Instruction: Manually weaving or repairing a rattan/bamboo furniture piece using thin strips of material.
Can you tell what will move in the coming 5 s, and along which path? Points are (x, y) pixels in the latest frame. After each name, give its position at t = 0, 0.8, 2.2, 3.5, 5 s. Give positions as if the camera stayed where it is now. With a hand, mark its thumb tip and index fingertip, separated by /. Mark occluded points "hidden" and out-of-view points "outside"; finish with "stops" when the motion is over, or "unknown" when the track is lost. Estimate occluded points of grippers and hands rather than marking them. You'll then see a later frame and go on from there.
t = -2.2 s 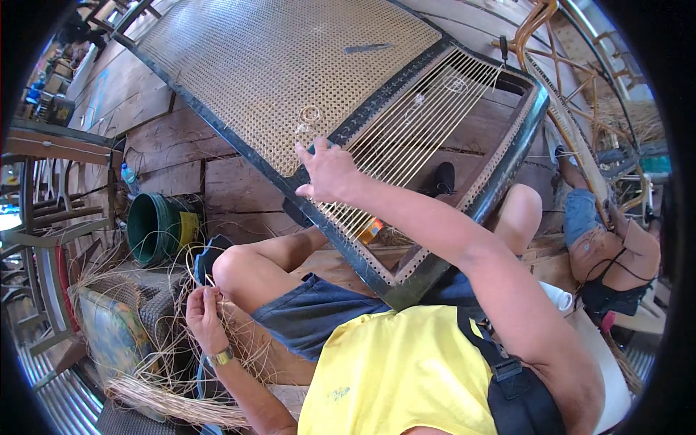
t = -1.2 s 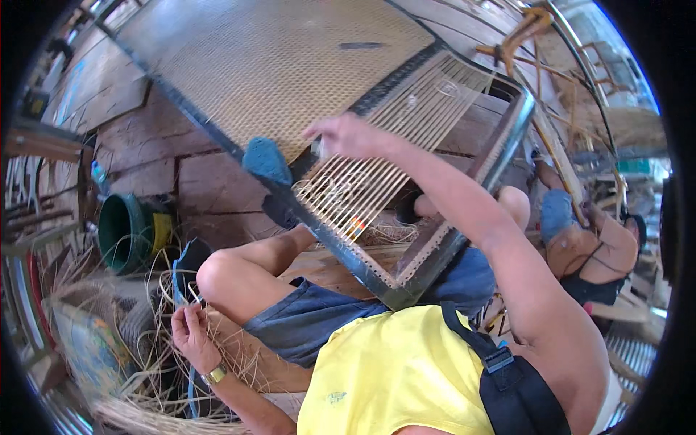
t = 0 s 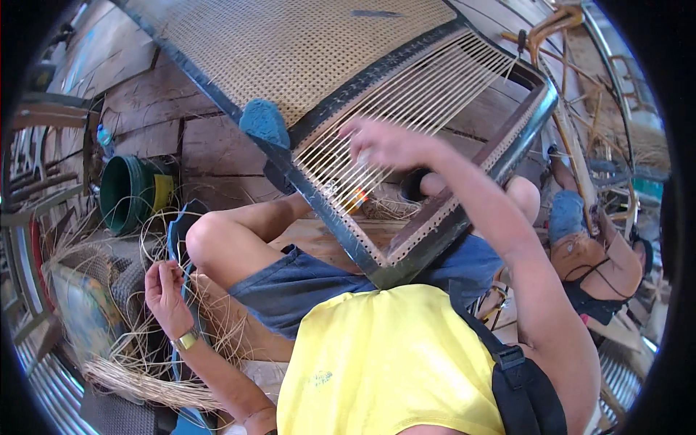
blue sponge: (264, 122) hidden (363, 78) (400, 31) (232, 151)
long thin rattan strip: (158, 252) (152, 226) (225, 164) (207, 171) (167, 132)
tangle of rattan scraps: (362, 165) hidden hidden hidden (225, 173)
left hand: (161, 266)/(163, 262) (159, 247)/(161, 242) (100, 172)/(79, 173) (94, 142)/(75, 125) (111, 122)/(117, 126)
right hand: (364, 162)/(361, 161) (262, 133)/(253, 106) (378, 86)/(370, 65) (411, 38)/(409, 17) (233, 139)/(236, 116)

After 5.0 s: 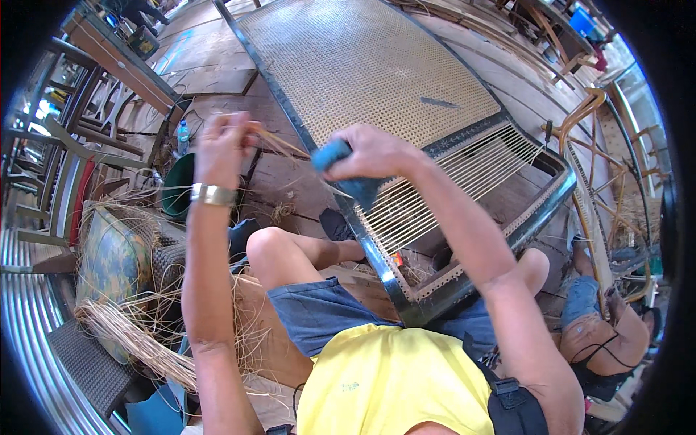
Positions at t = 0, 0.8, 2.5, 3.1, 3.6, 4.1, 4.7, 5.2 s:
blue sponge: (339, 165) (429, 163) (416, 133) hidden hidden hidden hidden hidden
long thin rattan strip: (281, 144) (304, 138) (279, 200) (323, 246) (405, 212) (337, 167) (445, 183) (431, 238)
left hand: (237, 116)/(239, 122) (246, 126)/(246, 111) (296, 233)/(298, 221) (368, 268)/(368, 270) (345, 228)/(341, 226) (331, 200)/(334, 196) (424, 202)/(426, 201) (444, 226)/(443, 224)
right hand: (329, 165)/(332, 153) (435, 170)/(433, 153) (411, 122)/(427, 102) (221, 198)/(218, 171) (463, 201)/(464, 206) (573, 269)/(577, 259) (496, 377)/(495, 386) (489, 367)/(485, 376)

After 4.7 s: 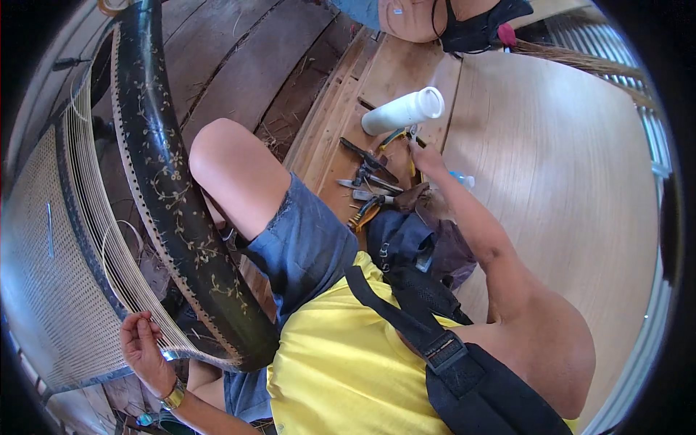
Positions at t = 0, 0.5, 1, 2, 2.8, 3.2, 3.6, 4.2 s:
long thin rattan strip: (114, 285) (174, 319) (147, 270) (181, 316) (155, 331) stops
yellow and green pruning shears: (400, 137) (405, 135) (510, 105) (227, 327) (371, 190) stops
white tumbler: (402, 111) (402, 111) (402, 111) (402, 111) (402, 111) (404, 111) (416, 114) (464, 162)
left hand: (139, 321)/(137, 312) (159, 300)/(158, 293) (172, 299)/(172, 290) (196, 334)/(197, 325) (138, 319)/(138, 312) (138, 323)/(138, 317) (131, 318)/(131, 311) (128, 316)/(127, 308)
right hand: (404, 146)/(417, 145) (388, 141)/(398, 143) (504, 107)/(500, 99) (298, 316)/(253, 280) (390, 200)/(403, 174) (428, 91)/(437, 89) (445, 96)/(439, 104) (482, 146)/(483, 155)

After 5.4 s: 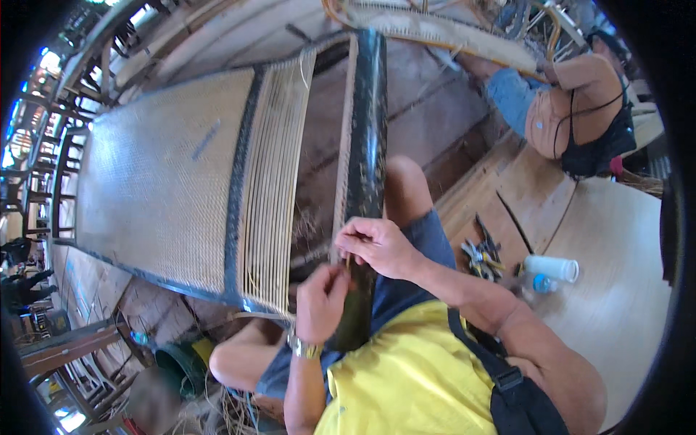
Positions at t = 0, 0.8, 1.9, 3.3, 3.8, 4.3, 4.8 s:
long thin rattan strip: (348, 259) (301, 253) (371, 371) (356, 387) (343, 368) (332, 362) (322, 365)
left hand: (342, 274)/(344, 274) (292, 274)/(281, 253) (195, 363)/(192, 366) (205, 364)/(196, 366) (199, 360)/(197, 362) (165, 355)/(180, 359) (197, 355)/(191, 357)
right hand: (344, 235)/(342, 239) (265, 209)/(263, 216) (364, 209)/(371, 204) (367, 218)/(365, 203) (337, 224)/(350, 206) (331, 229)/(340, 212) (317, 235)/(326, 223)

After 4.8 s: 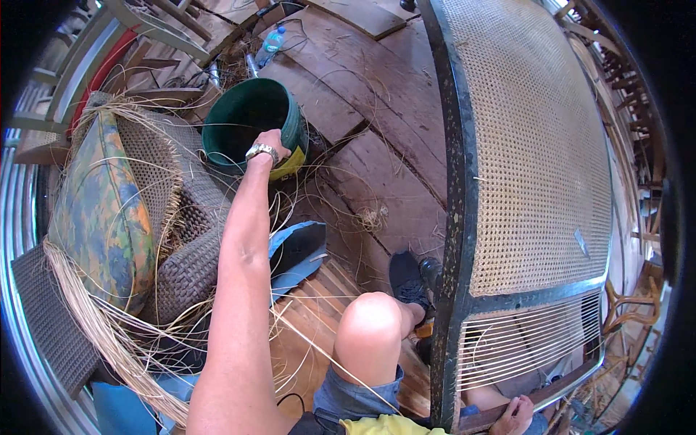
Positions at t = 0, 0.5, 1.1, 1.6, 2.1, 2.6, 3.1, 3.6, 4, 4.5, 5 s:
blue sponge: hidden hidden hidden hidden hidden hidden (249, 137) (311, 126) (420, 119) (622, 328) (597, 334)
long thin rattan strip: (343, 368) (344, 365) (343, 379) (331, 399) (354, 379) (412, 329) (414, 345) (486, 364) (540, 372) (541, 375) (542, 380)
green bucket: (254, 129) (263, 140) (271, 139) stops
left hand: (287, 153)/(278, 139) (291, 180)/(288, 168) (288, 138)/(278, 159) (278, 143)/(267, 139) (286, 150)/(279, 147) (301, 149)/(301, 149) (258, 131)/(252, 134) (239, 97)/(245, 103) (376, 97)/(381, 85) (625, 313)/(627, 295) (589, 335)/(600, 317)
right hand: (518, 396)/(521, 397) (518, 396)/(524, 394) (518, 397)/(524, 396) (519, 401)/(521, 403) (521, 405)/(525, 409) (519, 400)/(523, 405) (525, 396)/(525, 400) (516, 401)/(517, 398) (541, 376)/(539, 373) (538, 379)/(539, 378) (537, 385)/(540, 383)

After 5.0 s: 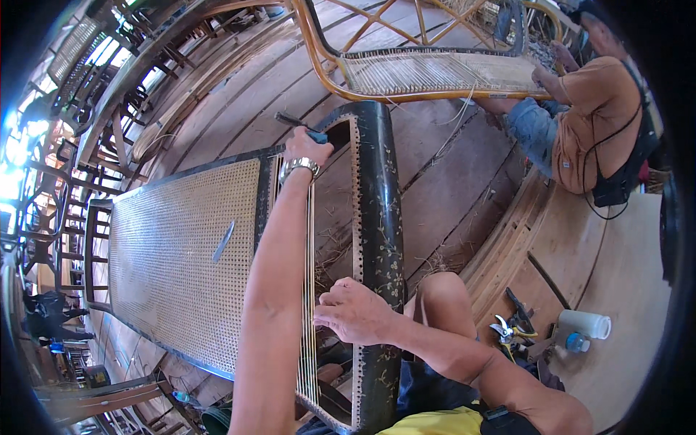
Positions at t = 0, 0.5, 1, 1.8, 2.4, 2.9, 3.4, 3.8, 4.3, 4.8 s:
blue sponge: (316, 137) (274, 179) (251, 194) (278, 261) (270, 384) (257, 213) (264, 204) stops
long thin rattan strip: (316, 318) (316, 316) (317, 316) (323, 312) (322, 302) (318, 304) (321, 304) (283, 370) (283, 407) (281, 417)
left hand: (329, 145)/(306, 133) (273, 182)/(273, 182) (248, 188)/(248, 184) (280, 260)/(269, 253) (272, 379)/(264, 375) (262, 207)/(249, 209) (256, 228)/(243, 224) (272, 370)/(281, 360) (244, 404)/(247, 402) (236, 412)/(239, 410)
right hand: (324, 323)/(321, 319) (319, 322)/(325, 319) (322, 319)/(327, 316) (328, 313)/(332, 310) (322, 301)/(329, 298) (321, 305)/(326, 303) (323, 303)/(326, 302) (283, 372)/(283, 359) (318, 411)/(322, 409) (328, 425)/(331, 422)

